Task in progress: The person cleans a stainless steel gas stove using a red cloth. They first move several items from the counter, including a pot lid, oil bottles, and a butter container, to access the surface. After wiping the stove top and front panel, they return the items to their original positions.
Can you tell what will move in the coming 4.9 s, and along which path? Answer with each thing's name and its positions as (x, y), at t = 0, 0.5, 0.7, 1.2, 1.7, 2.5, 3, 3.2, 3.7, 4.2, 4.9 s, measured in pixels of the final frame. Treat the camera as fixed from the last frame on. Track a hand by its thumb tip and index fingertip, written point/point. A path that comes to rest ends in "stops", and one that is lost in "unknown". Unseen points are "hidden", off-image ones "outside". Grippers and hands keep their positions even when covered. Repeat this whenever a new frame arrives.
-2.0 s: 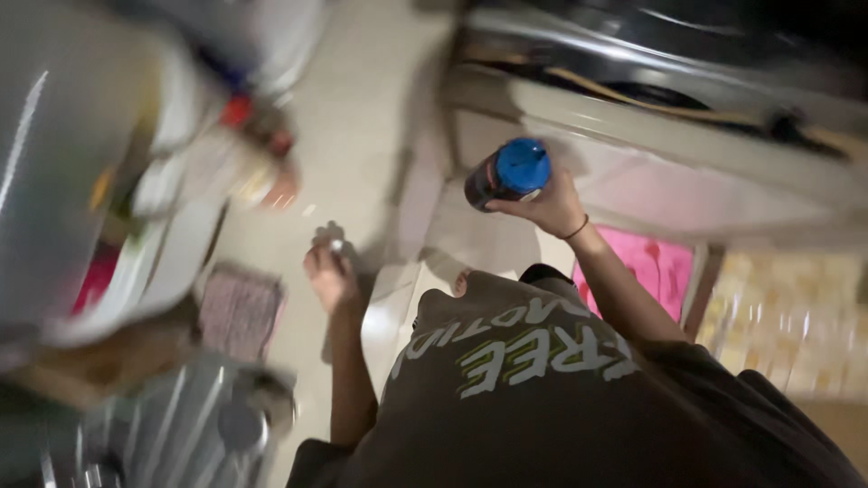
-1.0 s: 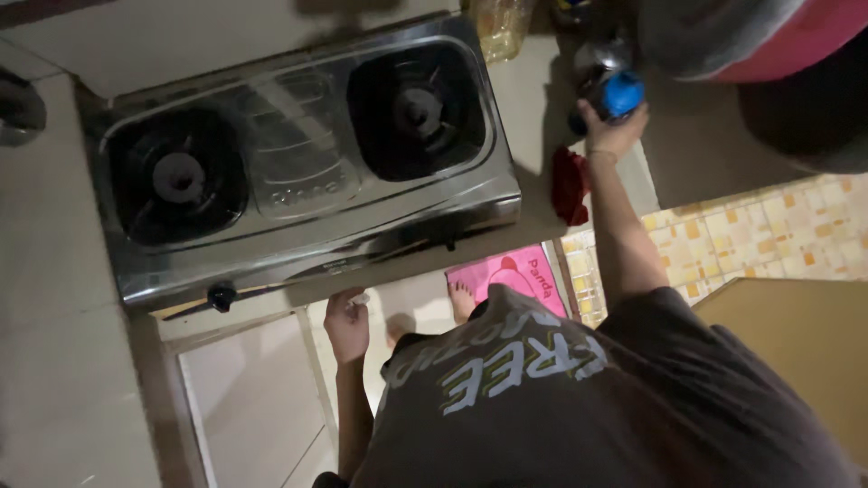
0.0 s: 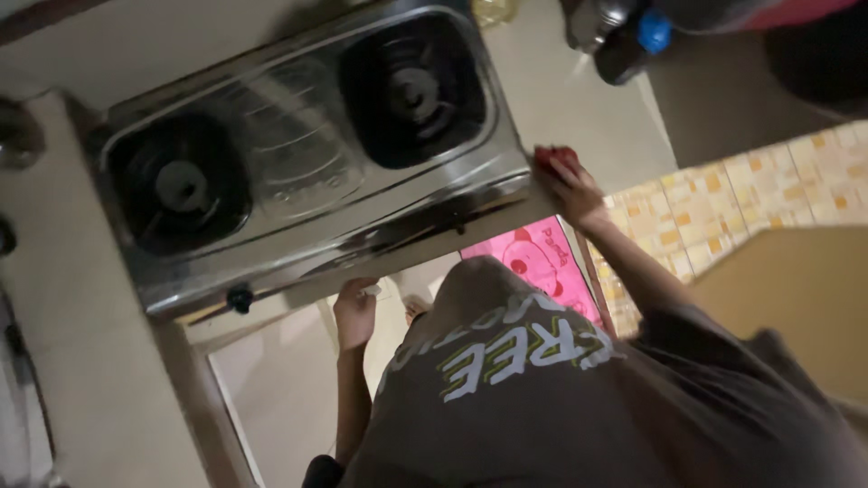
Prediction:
red cloth: (555, 164) (556, 169) (570, 253) (281, 425) outside stops
pink patterned pot holder: outside outside outside outside outside outside (624, 173) (621, 123) (604, 132) (540, 92) (534, 81)
crumpled white tissue: (370, 289) hidden hidden hidden hidden outside (420, 354) (435, 311) (487, 262) (462, 271) (423, 282)
left hand: (367, 295)/(372, 281) (355, 392)/(353, 376) (350, 473)/(355, 463) outside outside outside (410, 335)/(419, 327) (429, 292)/(438, 285) (493, 248)/(494, 248) (477, 277)/(486, 276) (432, 269)/(444, 267)
right hand: (553, 191)/(542, 173) (542, 193)/(530, 177) (553, 271)/(545, 258) (269, 458)/(263, 448) outside outside (639, 176)/(632, 162) (628, 136)/(624, 134) (573, 150)/(642, 112) (521, 129)/(554, 78) (538, 104)/(575, 80)

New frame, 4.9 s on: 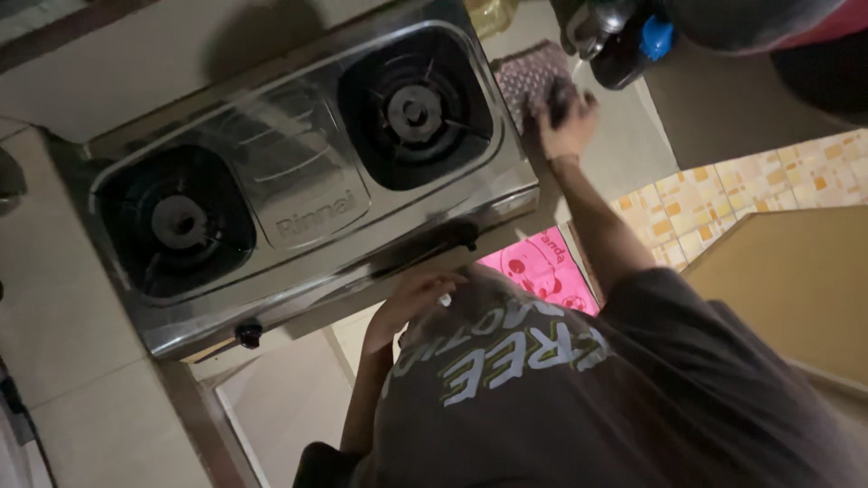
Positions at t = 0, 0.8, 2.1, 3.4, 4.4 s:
red cloth: outside outside outside (305, 226) (276, 291)
crumpled white tissue: (445, 300) (402, 296) outside outside outside
left hand: (451, 285)/(462, 280) (397, 307)/(404, 282) outside outside outside
right hand: (538, 107)/(575, 81) (550, 89)/(573, 71) outside (315, 258)/(296, 245) (285, 319)/(259, 312)

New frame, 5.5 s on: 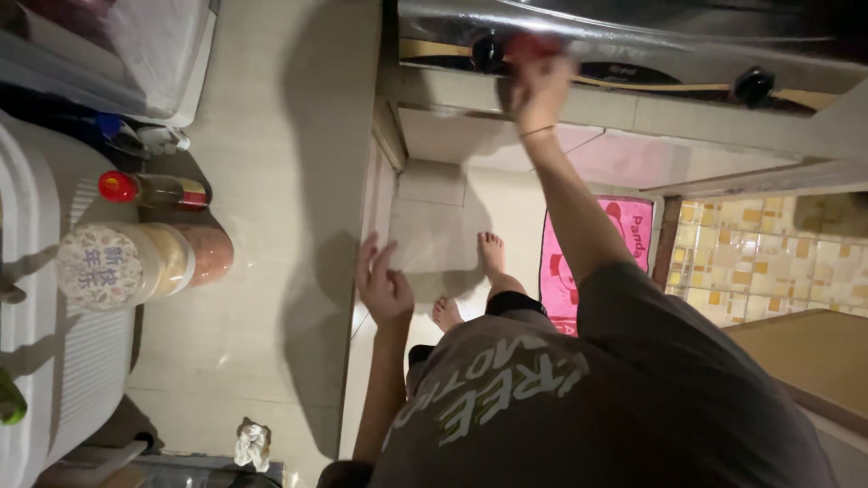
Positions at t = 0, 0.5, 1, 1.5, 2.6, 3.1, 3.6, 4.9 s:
red cloth: (532, 52) (520, 20) (516, 7) (524, 1) (413, 32) (415, 57) (412, 28) (454, 38)
left hand: (389, 272)/(395, 243) (395, 95)/(400, 48) (392, 43)/(405, 4) (386, 39)/(408, 3) (378, 16)/outside (386, 5)/outside (381, 12)/outside (378, 12)/outside
right hand: (528, 75)/(524, 51) (530, 47)/(513, 29) (463, 51)/(455, 49) (461, 42)/(459, 37) (431, 52)/(411, 42) (416, 68)/(410, 58) (414, 66)/(408, 55) (431, 66)/(460, 27)

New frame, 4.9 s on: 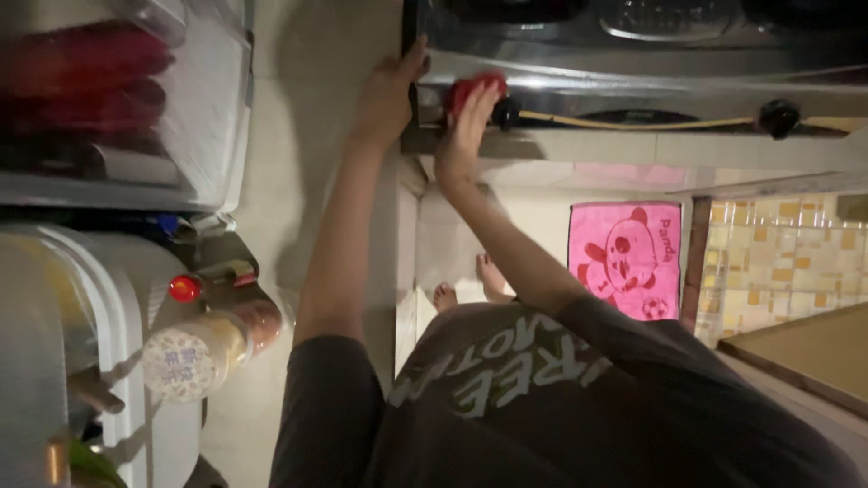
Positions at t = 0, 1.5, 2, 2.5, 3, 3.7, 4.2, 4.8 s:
red cloth: (473, 95) (528, 106) (651, 85) (711, 120) (722, 127) (857, 94) (813, 101) (830, 98)
left hand: (400, 84)/(421, 34) (405, 90)/(431, 41) (411, 84)/(433, 60) (411, 86)/(431, 46) (418, 96)/(431, 54) (559, 131)/(566, 86) (672, 124)/(696, 73) (678, 110)/(708, 81)
right hand: (452, 119)/(478, 86) (535, 133)/(529, 116) (620, 106)/(633, 87) (701, 127)/(715, 106) (717, 132)/(731, 117) (859, 101)/outside (805, 129)/(822, 97) (819, 121)/(824, 98)

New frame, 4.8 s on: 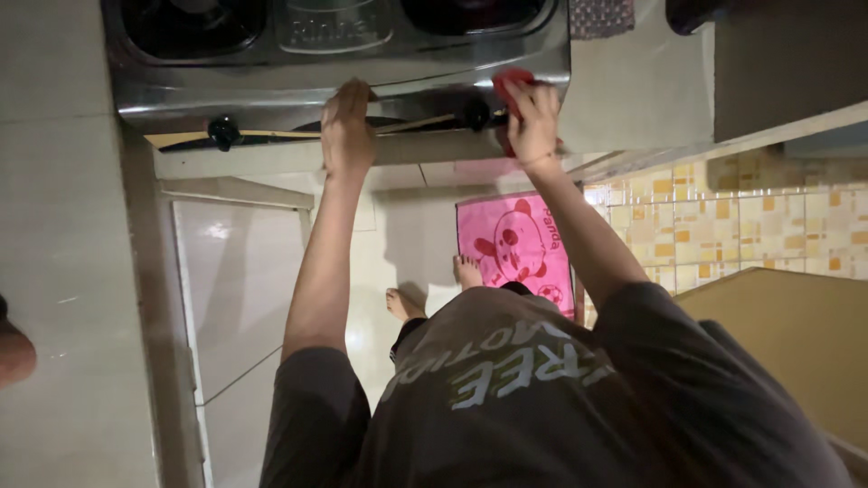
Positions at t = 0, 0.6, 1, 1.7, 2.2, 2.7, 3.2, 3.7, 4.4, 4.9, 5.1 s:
red cloth: (513, 91) (506, 117) (514, 121) (464, 50) (560, 101) (457, 147) (249, 164) (231, 216) (218, 128) (292, 30) (253, 58)
left hand: (353, 118)/(366, 88) (351, 113)/(367, 88) (355, 113)/(370, 90) (353, 112)/(367, 89) (353, 111)/(365, 82) (351, 210)/(352, 173) (273, 369)/(274, 346) (216, 262)/(231, 241) (185, 151)/(159, 125) (195, 143)/(164, 99) (147, 145)/(133, 125)
right hand: (514, 112)/(504, 92) (506, 135)/(505, 124) (515, 127)/(515, 117) (477, 70)/(466, 55) (540, 118)/(568, 94) (434, 171)/(465, 135) (240, 189)/(245, 157) (244, 196)/(229, 192) (262, 103)/(238, 92) (308, 34)/outside (266, 89)/(242, 34)

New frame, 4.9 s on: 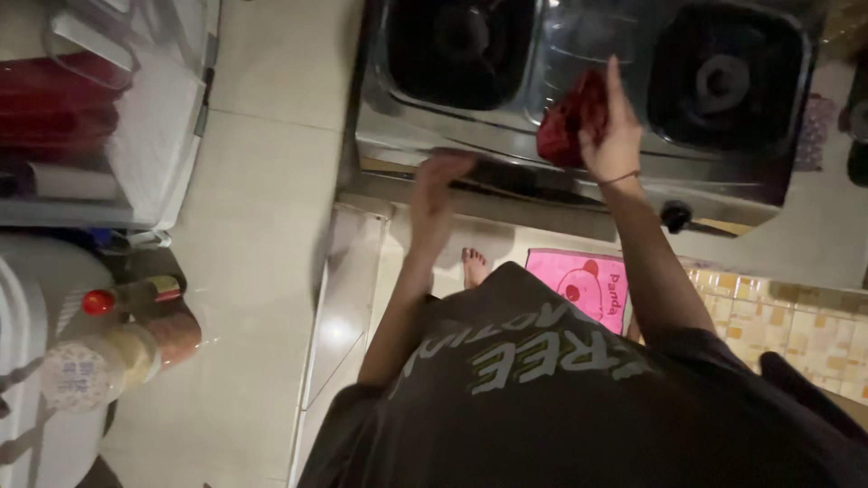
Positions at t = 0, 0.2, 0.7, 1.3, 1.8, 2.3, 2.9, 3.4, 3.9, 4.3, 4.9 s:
red cloth: (574, 122) (519, 132) (424, 126) (433, 103) (401, 98) (429, 108) (382, 119) outside outside (378, 59) outside
left hand: (456, 200)/(454, 159) (394, 182)/(389, 162) (360, 154)/(363, 120) (354, 155)/(355, 124) (348, 157)/(349, 125) (349, 154)/(355, 124) (317, 153)/(314, 122) (285, 167)/(277, 133) (286, 158)/(277, 126) (285, 170)/(280, 127) (316, 177)/(310, 154)
right hand: (582, 127)/(605, 76) (513, 158)/(523, 112) (430, 158)/(413, 121) (448, 123)/(435, 89) (400, 120)/(377, 96) (438, 130)/(423, 91) (383, 143)/(363, 141) outside outside (367, 124)/(348, 119) outside

